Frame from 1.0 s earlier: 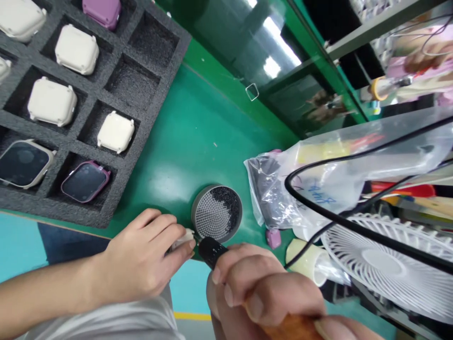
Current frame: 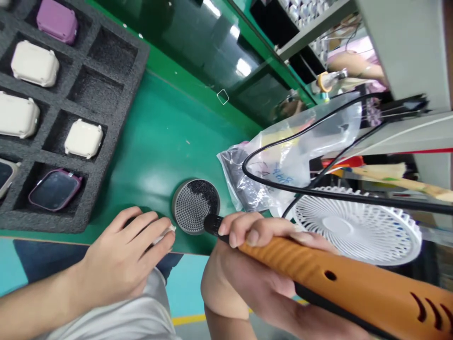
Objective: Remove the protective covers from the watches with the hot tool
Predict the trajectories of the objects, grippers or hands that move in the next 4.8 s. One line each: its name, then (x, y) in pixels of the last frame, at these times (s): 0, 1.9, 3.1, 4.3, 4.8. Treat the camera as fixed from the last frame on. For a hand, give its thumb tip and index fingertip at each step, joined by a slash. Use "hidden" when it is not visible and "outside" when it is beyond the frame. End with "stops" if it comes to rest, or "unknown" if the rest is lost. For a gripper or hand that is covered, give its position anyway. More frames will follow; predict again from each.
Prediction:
orange electric hand tool: (329, 280) hidden (328, 283) (261, 282) (230, 269)

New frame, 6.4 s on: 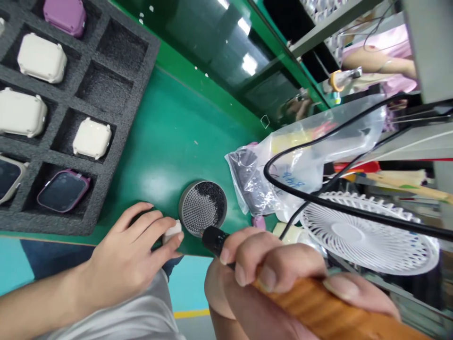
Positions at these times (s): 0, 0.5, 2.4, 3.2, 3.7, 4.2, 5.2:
orange electric hand tool: (326, 310) (282, 288) hidden (358, 284) (358, 294) (296, 317) (289, 298)
white smartwatch body: (168, 231) (171, 234) outside hidden hidden hidden hidden
right hand: (369, 334)/(337, 286) (314, 304)/(290, 278) unknown

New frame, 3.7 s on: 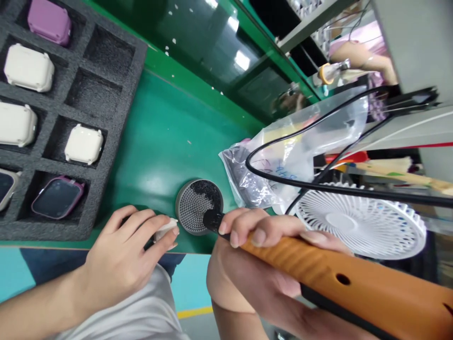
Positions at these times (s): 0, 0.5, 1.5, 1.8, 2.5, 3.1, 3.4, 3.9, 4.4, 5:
orange electric hand tool: (336, 279) (283, 304) (277, 287) (266, 280) (251, 287) (343, 278) (330, 271) (333, 286) (268, 286) (244, 277)
left hand: (165, 241)/(177, 232) (173, 236)/(176, 223) (163, 238)/(176, 233) (164, 238)/(176, 233) (165, 238)/(174, 233) (162, 243)/(173, 229) (157, 245)/(173, 230) (168, 247)/(176, 233) (172, 247)/(176, 234) (170, 244)/(175, 232)
right hand: (419, 338)/(315, 243) (327, 308)/(310, 277) (311, 307)/(290, 272) (297, 309)/(278, 267) (273, 288)/(259, 269) outside/(299, 233) (409, 337)/(293, 229) outside/(304, 242) (295, 308)/(290, 280) (274, 290)/(233, 271)

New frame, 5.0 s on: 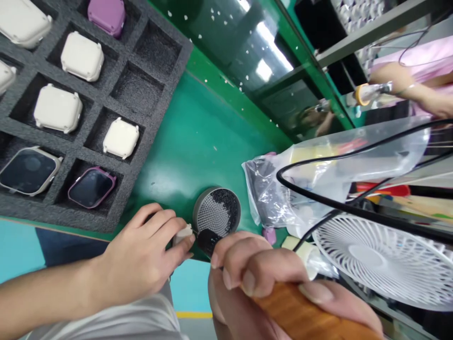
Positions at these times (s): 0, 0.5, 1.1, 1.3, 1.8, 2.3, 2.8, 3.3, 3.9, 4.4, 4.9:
orange electric hand tool: (294, 312) (275, 297) (283, 294) (361, 323) (383, 313) (383, 327) (312, 311) (272, 294) (404, 330) (379, 311) (346, 332)
left hand: (187, 250)/(192, 238) (184, 251)/(190, 239) (186, 250)/(191, 239) (189, 255)/(193, 235) (174, 250)/(188, 240) (185, 251)/(193, 239) (179, 246)/(194, 239) (178, 245)/(192, 239) (179, 252)/(193, 236) (175, 251)/(190, 239) (188, 253)/(194, 236)
right hand: (332, 335)/(281, 303) (269, 312)/(249, 291) (321, 331)/(284, 282) outside/(368, 287) outside/(343, 261) (394, 325)/(356, 281) outside/(340, 303) (317, 339)/(279, 302) unknown

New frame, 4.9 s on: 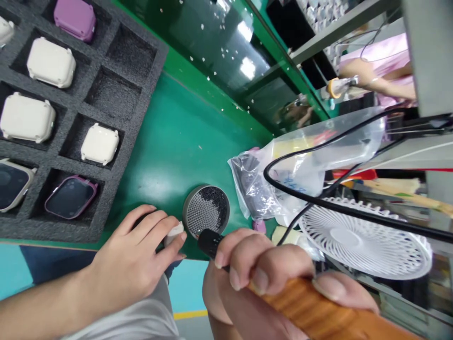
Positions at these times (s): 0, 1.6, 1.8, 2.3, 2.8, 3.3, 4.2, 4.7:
orange electric hand tool: (315, 312) hidden hidden hidden (396, 309) (370, 297) (294, 304) (265, 296)
white smartwatch body: hidden hidden hidden hidden (155, 247) (169, 232) stops

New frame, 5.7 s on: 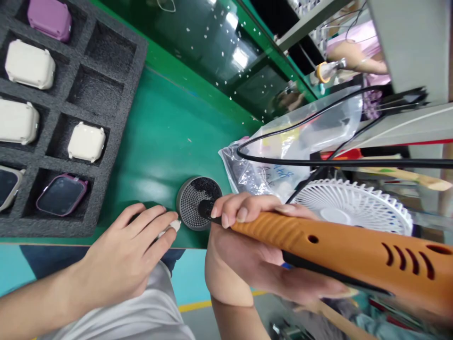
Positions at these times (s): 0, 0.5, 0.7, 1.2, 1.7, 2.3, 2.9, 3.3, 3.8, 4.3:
orange electric hand tool: (326, 246) (318, 246) (319, 246) (290, 284) (273, 272) (281, 282) (338, 251) (327, 247) (301, 284) (275, 267)
left hand: (161, 246)/(175, 230) (162, 245)/(177, 230) (161, 242)/(178, 230) (175, 246)/(178, 229) (173, 242)/(177, 229) (174, 241)/(177, 231) (167, 235)/(171, 224) (158, 237)/(172, 228) (165, 235)/(177, 225) (167, 235)/(176, 225)
right hand: (371, 298)/(288, 213) (371, 295)/(285, 214) (360, 291)/(283, 211) outside/(284, 221) (290, 282)/(271, 253) (315, 310)/(264, 240) (366, 294)/(290, 214) (362, 288)/(285, 212) unknown

